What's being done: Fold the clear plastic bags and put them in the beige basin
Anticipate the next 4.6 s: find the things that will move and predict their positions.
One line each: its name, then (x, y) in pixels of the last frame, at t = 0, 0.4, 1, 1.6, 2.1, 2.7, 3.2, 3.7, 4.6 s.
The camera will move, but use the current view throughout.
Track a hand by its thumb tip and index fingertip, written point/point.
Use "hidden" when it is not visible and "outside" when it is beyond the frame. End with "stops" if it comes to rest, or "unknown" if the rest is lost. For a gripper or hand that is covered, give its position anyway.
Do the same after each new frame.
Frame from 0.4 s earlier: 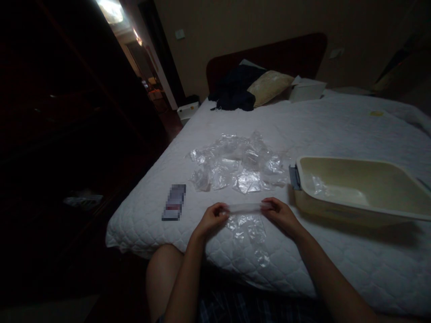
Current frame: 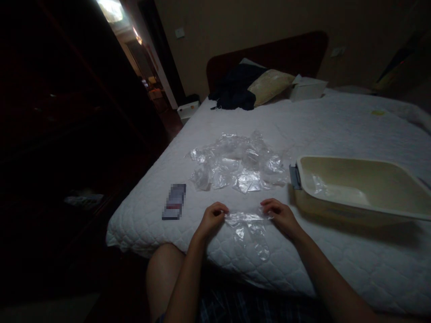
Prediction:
clear plastic bag: (248, 231) (246, 230) (243, 231) (248, 230) (247, 228) (251, 229) (248, 217) (248, 218) (246, 228)
left hand: (225, 215)/(228, 213) (221, 218)/(228, 214) (233, 226)/(241, 226) (224, 223)/(230, 226) (218, 218)/(222, 222) (236, 226)/(233, 217) (237, 218)/(235, 216) (236, 214)/(234, 216) (228, 231)/(232, 218)
right hand: (267, 211)/(265, 213) (274, 221)/(264, 221) (242, 204)/(240, 203) (269, 205)/(268, 202) (276, 203)/(276, 198) (262, 213)/(265, 212) (261, 209)/(262, 198) (263, 210)/(263, 208) (269, 238)/(263, 233)

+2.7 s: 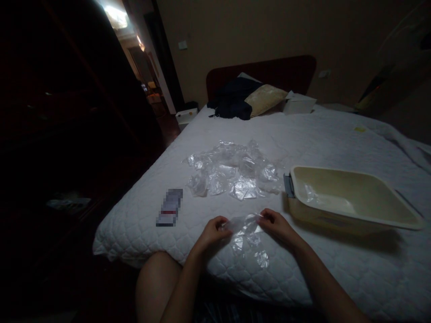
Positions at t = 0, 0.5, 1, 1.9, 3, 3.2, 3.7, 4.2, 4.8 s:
clear plastic bag: (247, 236) (244, 224) (244, 225) (243, 234) (245, 234) (247, 234) (247, 235) (250, 229) (236, 233)
left hand: (232, 233)/(229, 223) (234, 225)/(232, 222) (233, 221)/(230, 222) (225, 238)/(229, 224) (243, 255)/(244, 235) (242, 255)/(244, 235) (234, 240)/(238, 231) (250, 243)/(253, 234) (236, 221)/(236, 219)
right hand: (258, 220)/(261, 219) (257, 216)/(258, 205) (259, 217)/(259, 215) (265, 245)/(259, 240) (266, 223)/(260, 217) (272, 226)/(266, 218) (277, 226)/(268, 218) (285, 229)/(276, 221) (281, 221)/(273, 216)

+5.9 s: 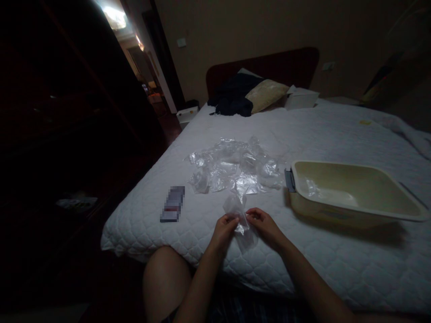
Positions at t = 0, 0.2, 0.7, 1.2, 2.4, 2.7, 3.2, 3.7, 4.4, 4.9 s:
right hand: (247, 217)/(247, 215) (246, 218)/(247, 215) (249, 208)/(246, 209) (245, 207)/(243, 205) (259, 223)/(266, 228) (252, 220)/(252, 229) (248, 216)/(248, 224) (244, 198)/(246, 199) (240, 203)/(239, 205) (236, 203)/(240, 199)

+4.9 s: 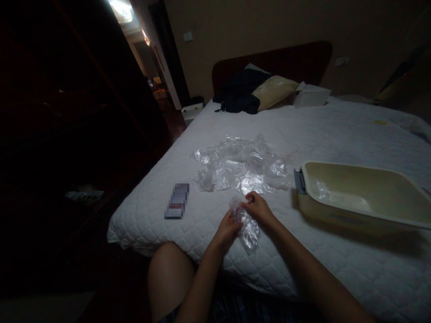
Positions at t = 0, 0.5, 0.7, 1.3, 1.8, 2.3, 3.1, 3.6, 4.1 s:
left hand: (246, 224)/(241, 208) (246, 224)/(242, 211) (246, 224)/(242, 210) (244, 226)/(242, 223) (238, 217)/(243, 220) (246, 223)/(237, 209) (246, 221)/(246, 216) (239, 216)/(238, 215) (247, 221)/(246, 219)
right hand: (242, 203)/(246, 199) (248, 213)/(245, 207) (249, 217)/(247, 209) (255, 221)/(254, 223) (256, 222)/(257, 224) (256, 218)/(253, 210) (258, 217)/(256, 207) (265, 211)/(266, 213) (255, 220)/(252, 216)

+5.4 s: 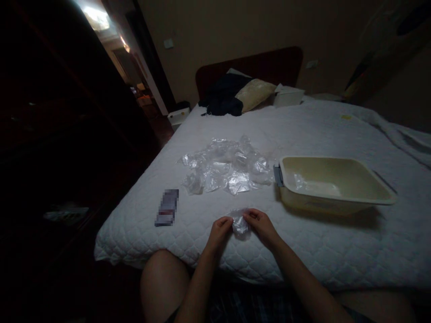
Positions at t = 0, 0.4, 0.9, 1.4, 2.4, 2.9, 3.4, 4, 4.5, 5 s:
clear plastic bag: (240, 223) (261, 211) (316, 170) (300, 182) (289, 188) (287, 190) (296, 185) (295, 184) stops
left hand: (233, 219)/(236, 222) (245, 205)/(249, 210) (287, 183)/(284, 193) (284, 196)/(285, 199) (281, 193)/(284, 200) (281, 193)/(283, 200) (282, 190)/(284, 199) (251, 188)/(251, 194) (219, 198)/(222, 202) (227, 201)/(230, 204)
right hand: (244, 215)/(242, 215) (267, 204)/(267, 204) (320, 162)/(319, 163) (297, 176)/(303, 174) (289, 194)/(284, 185) (289, 197)/(282, 186) (291, 176)/(289, 175) (271, 170)/(265, 166) (246, 191)/(242, 190) (252, 189)/(247, 188)

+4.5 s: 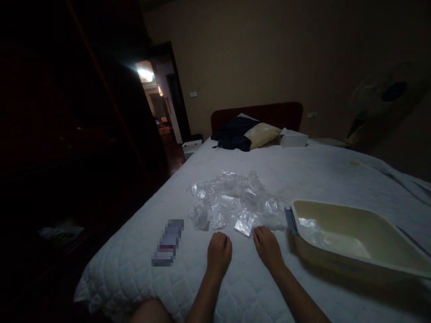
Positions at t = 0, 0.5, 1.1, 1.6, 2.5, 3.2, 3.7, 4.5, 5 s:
clear plastic bag: (248, 223) (255, 223) (253, 221) (249, 223) (241, 245) (242, 258) (250, 259) (259, 260) (251, 258)
left hand: (227, 238)/(229, 244) (236, 244)/(238, 247) (247, 233)/(251, 232) (236, 229)/(238, 231) (228, 241)/(231, 244) (232, 244)/(235, 252) (226, 247)/(224, 239) (237, 253)/(240, 247) (225, 254)/(224, 253)
right hand: (256, 234)/(252, 232) (263, 232)/(257, 230) (257, 233)/(254, 227) (259, 230)/(259, 224) (251, 255)/(250, 241) (252, 252)/(251, 257) (266, 237)/(266, 242) (274, 253)/(267, 248) (281, 240)/(270, 252)

